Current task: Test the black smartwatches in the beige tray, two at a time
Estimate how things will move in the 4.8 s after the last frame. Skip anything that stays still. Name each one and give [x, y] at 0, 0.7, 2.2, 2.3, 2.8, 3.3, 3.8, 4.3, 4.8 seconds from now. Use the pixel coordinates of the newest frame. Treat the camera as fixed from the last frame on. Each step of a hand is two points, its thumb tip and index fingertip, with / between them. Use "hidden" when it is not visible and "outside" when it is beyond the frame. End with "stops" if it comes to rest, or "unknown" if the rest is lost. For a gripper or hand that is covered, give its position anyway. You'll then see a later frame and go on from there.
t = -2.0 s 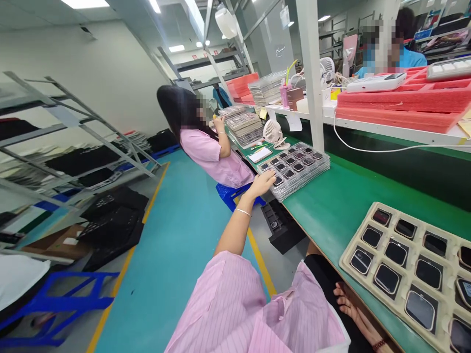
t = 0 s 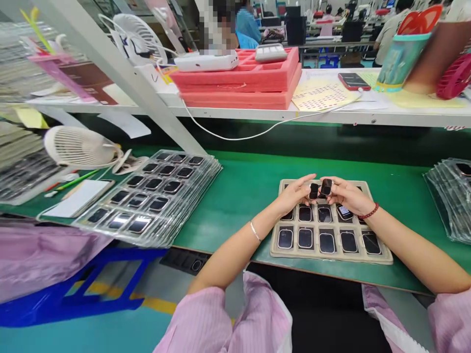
left hand: [313, 188]/[315, 176] [312, 192]/[317, 177] [318, 190]/[317, 185] [319, 190]/[317, 185] [318, 189]/[318, 186] [315, 192]/[316, 183] stops

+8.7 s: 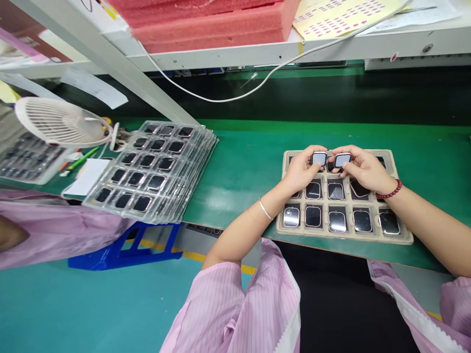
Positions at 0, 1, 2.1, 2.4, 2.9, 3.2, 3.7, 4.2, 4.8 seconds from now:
right hand: [338, 167]/[331, 154] [336, 168]/[329, 158] [335, 170]/[329, 163] [335, 170]/[329, 166] [336, 167]/[329, 165] [335, 172]/[331, 165] [336, 170]/[333, 167] [337, 171]/[329, 159] [338, 172]/[329, 159]

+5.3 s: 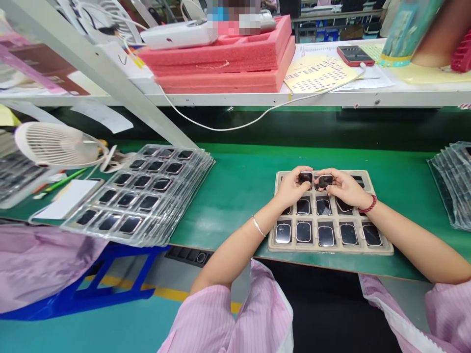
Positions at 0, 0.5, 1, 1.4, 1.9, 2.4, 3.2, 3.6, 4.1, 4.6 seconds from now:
black smartwatch: [305, 178] [305, 174] [304, 170] [309, 176] [310, 178] [310, 180] [308, 179] [310, 180] [309, 178] [349, 340]
black smartwatch: [325, 180] [327, 175] [337, 165] [331, 174] [330, 179] [329, 181] [328, 180] [330, 181] [328, 180] [328, 177]
left hand: [310, 184]/[312, 171] [313, 186]/[309, 164] [298, 160]/[314, 173] [314, 186]/[312, 167] [312, 186]/[316, 171] [312, 187]/[317, 171] [312, 185]/[316, 175] [310, 185]/[316, 172] [314, 187]/[312, 168] unknown
right hand: [325, 188]/[315, 176] [324, 188]/[320, 165] [345, 156]/[324, 171] [326, 182]/[324, 167] [324, 186]/[321, 177] [324, 187]/[321, 178] [323, 186]/[318, 178] [325, 187]/[320, 178] [325, 187]/[319, 175] [331, 171]/[322, 167]

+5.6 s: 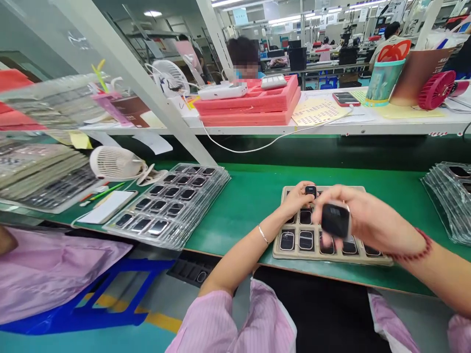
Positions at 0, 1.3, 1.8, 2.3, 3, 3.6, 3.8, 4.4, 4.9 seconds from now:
black smartwatch: [336, 221] hidden [329, 183] [329, 189] [326, 189] [327, 189] [327, 189] [323, 189] [322, 192]

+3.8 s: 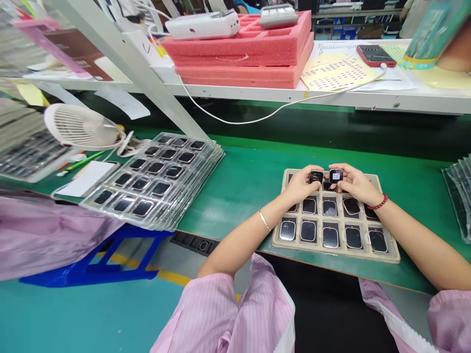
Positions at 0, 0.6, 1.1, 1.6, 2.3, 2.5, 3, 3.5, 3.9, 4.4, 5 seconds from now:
black smartwatch: [316, 177] [320, 173] [323, 174] [320, 175] [319, 172] [320, 176] [323, 178] [324, 178] [324, 179] [317, 178] [294, 176]
left hand: [319, 186]/[323, 172] [323, 178]/[319, 160] [325, 180]/[323, 164] [321, 177]/[323, 168] [321, 175]/[320, 160] [323, 178]/[319, 159] [326, 182]/[324, 163] [327, 182]/[325, 166] [325, 181]/[323, 166] [320, 186]/[323, 171] [292, 170]/[295, 170]
right hand: [335, 186]/[329, 169] [333, 181]/[330, 168] [333, 185]/[327, 172] [336, 178]/[329, 167] [339, 176]/[333, 162] [338, 180]/[332, 169] [337, 183]/[330, 173] [337, 183]/[330, 174] [336, 183]/[329, 173] [334, 186]/[327, 173] [325, 175]/[323, 175]

